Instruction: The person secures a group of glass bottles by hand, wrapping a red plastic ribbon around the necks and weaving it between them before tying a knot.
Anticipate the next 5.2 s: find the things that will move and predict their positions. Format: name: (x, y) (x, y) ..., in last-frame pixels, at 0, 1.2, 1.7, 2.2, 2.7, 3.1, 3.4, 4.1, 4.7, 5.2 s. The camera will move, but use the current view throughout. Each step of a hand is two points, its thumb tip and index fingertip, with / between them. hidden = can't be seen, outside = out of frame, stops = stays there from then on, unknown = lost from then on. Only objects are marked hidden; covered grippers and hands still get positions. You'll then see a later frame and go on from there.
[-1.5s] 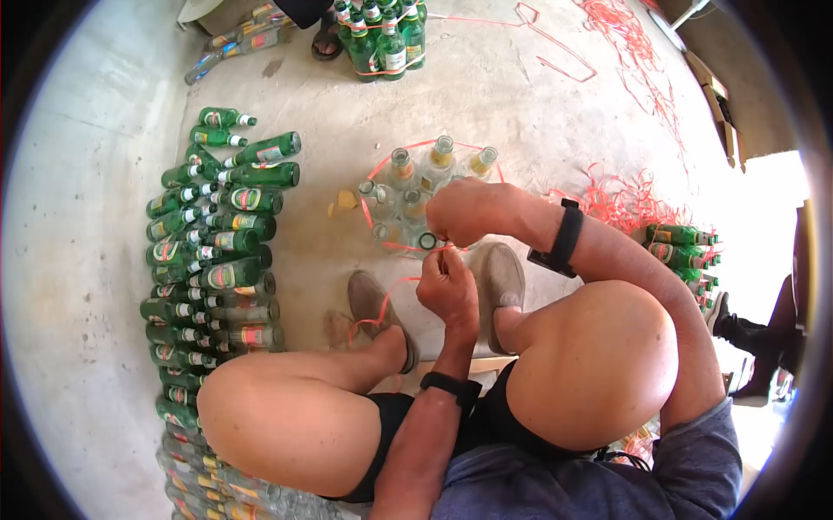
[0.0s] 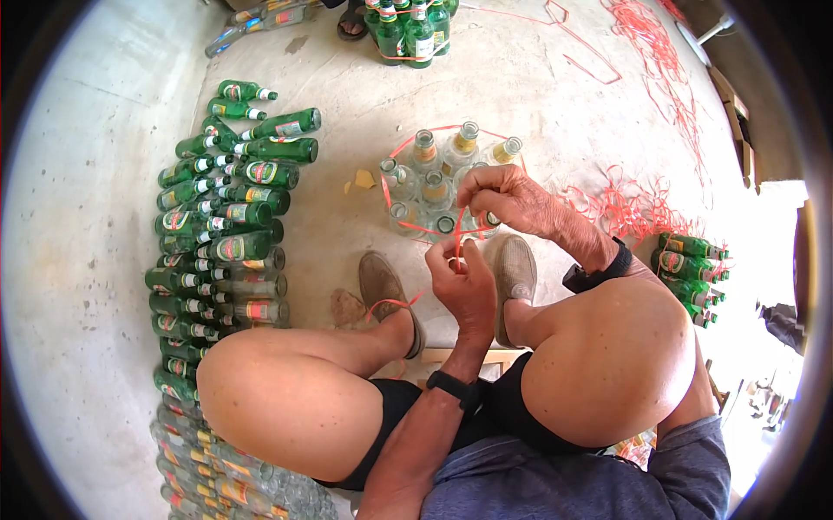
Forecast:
red plastic ribbon: (458, 231) (480, 209) (481, 204) (481, 201) (482, 204) (480, 203) (479, 206) (480, 212) (478, 214) (470, 222)
left hand: (466, 242)/(455, 241) (478, 222)/(476, 205) (479, 220)/(478, 205) (480, 222)/(478, 205) (482, 230)/(479, 214) (478, 223)/(479, 217) (478, 226)/(475, 219) (471, 239)/(469, 228) (467, 242)/(466, 230) (457, 254)/(456, 246)
right hand: (477, 207)/(461, 209) (494, 197)/(488, 188) (486, 171)/(484, 171) (484, 153)/(478, 155) (485, 148)/(478, 144) (489, 155)/(487, 149) (479, 146)/(471, 138) (501, 159)/(490, 164) (500, 160)/(489, 164) (490, 178)/(468, 175)

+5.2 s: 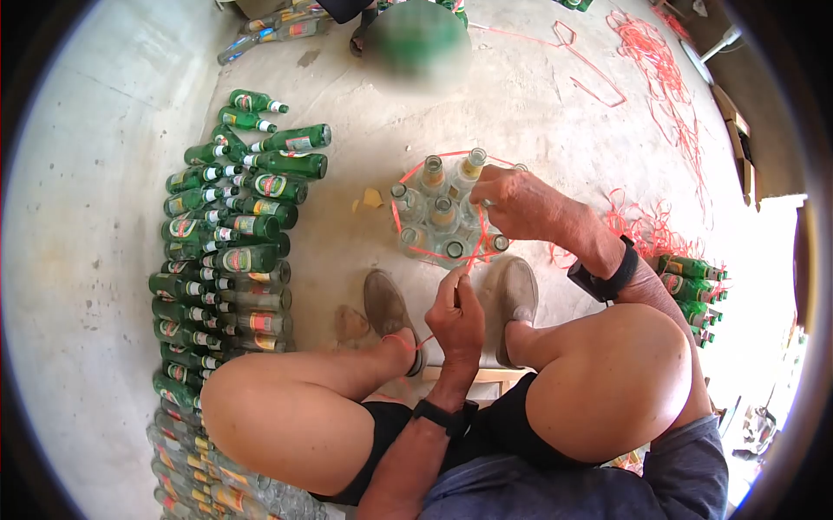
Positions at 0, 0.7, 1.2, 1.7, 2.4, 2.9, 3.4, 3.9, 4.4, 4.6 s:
red plastic ribbon: (478, 247) (469, 259) (469, 260) (470, 262) (476, 255) (468, 245) (466, 241) (456, 223) (449, 228) (448, 227)
left hand: (464, 278)/(462, 270) (449, 281)/(452, 281) (449, 287)/(451, 286) (448, 293)/(451, 293) (452, 250)/(457, 252) (444, 218)/(445, 217) (444, 216)/(443, 215) (452, 216)/(449, 215) (462, 243)/(445, 256) (462, 241)/(445, 253)
right hand: (498, 205)/(477, 202) (493, 260)/(476, 210) (491, 259)/(473, 210) (492, 258)/(471, 213) (490, 259)/(475, 219) (489, 260)/(484, 233) (486, 250)/(483, 226) (468, 226)/(470, 225) (464, 220)/(471, 221) (463, 217)/(472, 220)

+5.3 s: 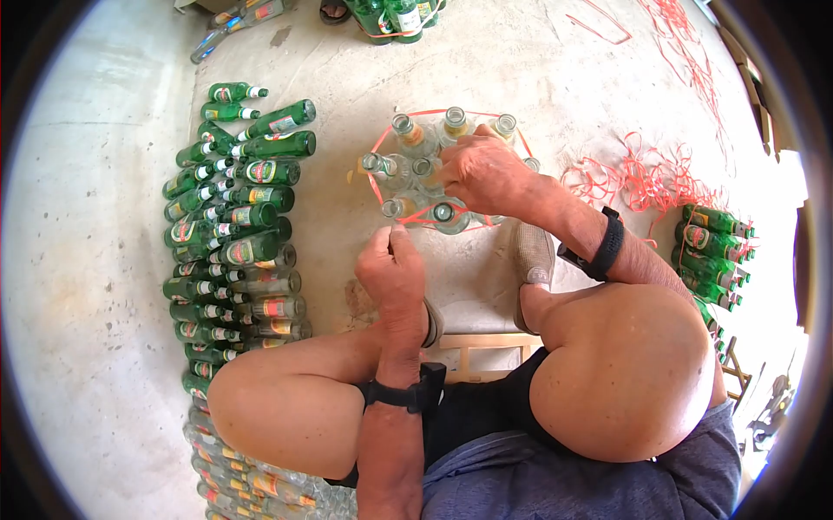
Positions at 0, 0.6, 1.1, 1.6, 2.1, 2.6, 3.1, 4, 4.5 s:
red plastic ribbon: (419, 213) (416, 217) (417, 219) (416, 217) (417, 221) (422, 227) (425, 233) (416, 218) (400, 213)
left hand: (401, 226)/(405, 238) (397, 228)/(401, 248) (396, 227)/(401, 247) (395, 225)/(402, 245) (400, 234)/(406, 251) (410, 249)/(422, 259) (413, 256)/(424, 264) (421, 215)/(426, 224) (426, 203)/(435, 216)
right hand: (454, 188)/(459, 188) (455, 191)/(460, 191) (462, 204)/(468, 205) (461, 202)/(468, 204) (455, 196)/(464, 200) (456, 200)/(466, 202) (456, 206)/(467, 203) (455, 210)/(429, 220) (436, 205)/(429, 208)

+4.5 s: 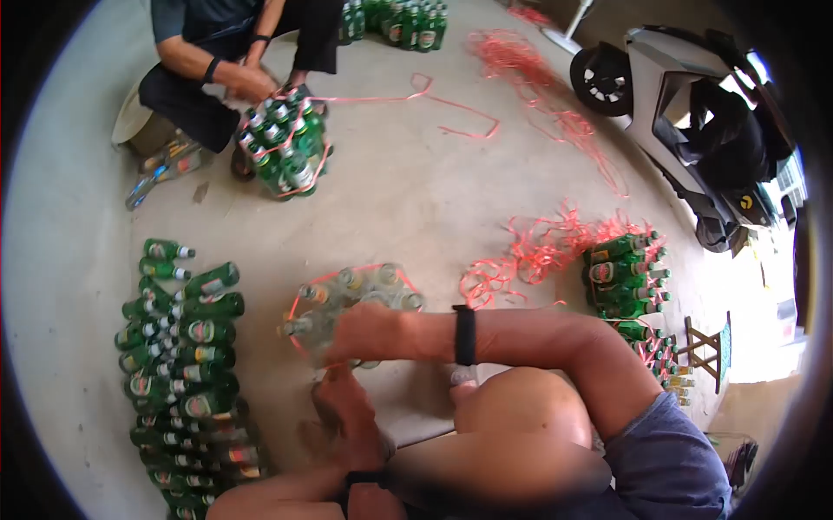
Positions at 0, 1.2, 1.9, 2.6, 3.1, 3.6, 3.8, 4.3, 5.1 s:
red plastic ribbon: (325, 360) (340, 362) (345, 358) (344, 354) (344, 352) (345, 354) (346, 354) (347, 350) (349, 344)
left hand: (346, 345)/(356, 354) (336, 352)/(353, 371) (336, 356)/(355, 370) (342, 359)/(351, 360) (346, 362)/(353, 359) (347, 360)/(354, 361) (349, 360)/(354, 360) (345, 359)/(351, 358) (349, 356)/(354, 353)
right hand: (351, 351)/(345, 353) (341, 349)/(343, 345) (330, 345)/(331, 345) (322, 328)/(322, 317) (328, 325)/(327, 324) (326, 337)/(327, 332) (325, 335)/(325, 332) (358, 317)/(351, 316) (365, 301)/(360, 298)

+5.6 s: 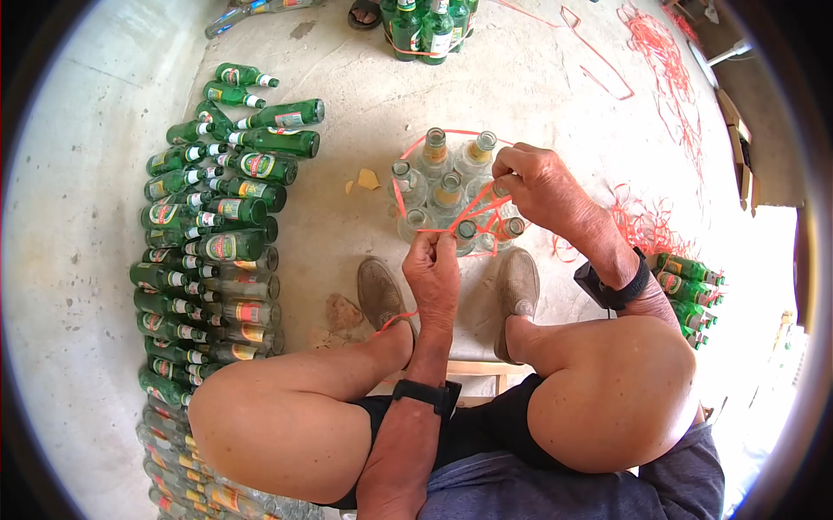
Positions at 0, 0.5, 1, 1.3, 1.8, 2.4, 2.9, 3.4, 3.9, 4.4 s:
left hand: (447, 233)/(451, 234) (448, 231)/(452, 233) (450, 232)/(455, 236) (449, 233)/(455, 238) (449, 231)/(454, 237) (448, 230)/(454, 237) (447, 230)/(453, 239) (443, 235)/(448, 244) (434, 242)/(436, 252) (421, 246)/(423, 251)
right hand: (509, 177)/(504, 176) (507, 179)/(502, 183) (511, 177)/(503, 181) (508, 174)/(502, 179) (513, 175)/(503, 180) (519, 178)/(503, 180) (517, 175)/(500, 178) (512, 177)/(499, 179) (505, 204)/(497, 189) (505, 208)/(497, 192)

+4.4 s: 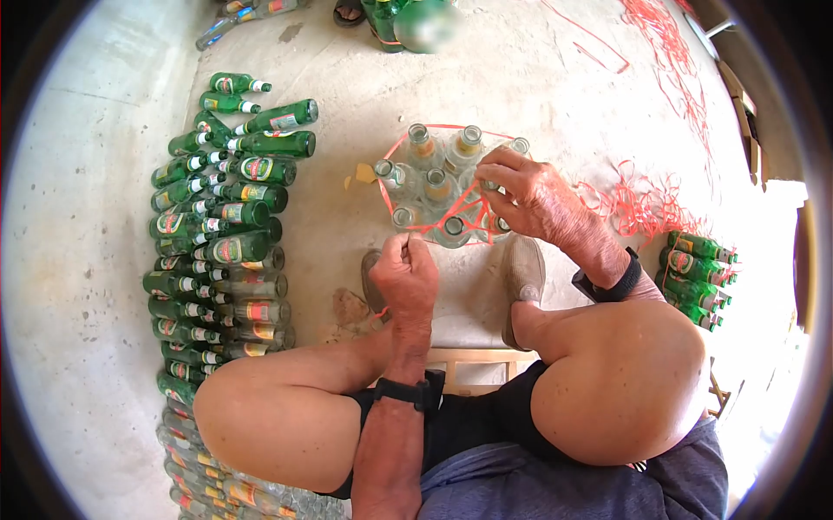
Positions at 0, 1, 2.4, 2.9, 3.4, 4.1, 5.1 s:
red plastic ribbon: (444, 220) (448, 216) (437, 213) (456, 220) (460, 219) (454, 221) (408, 218)
left hand: (414, 236)/(416, 241) (421, 218)/(423, 222) (412, 197)/(409, 197) (432, 211)/(429, 213) (429, 209)/(427, 213) (411, 222)/(405, 226) (410, 219)/(411, 218)
right hand: (492, 192)/(483, 177) (495, 199)/(485, 179) (495, 221)/(484, 185) (516, 206)/(499, 195) (512, 197)/(490, 181) (515, 196)/(493, 183) (435, 212)/(437, 210)

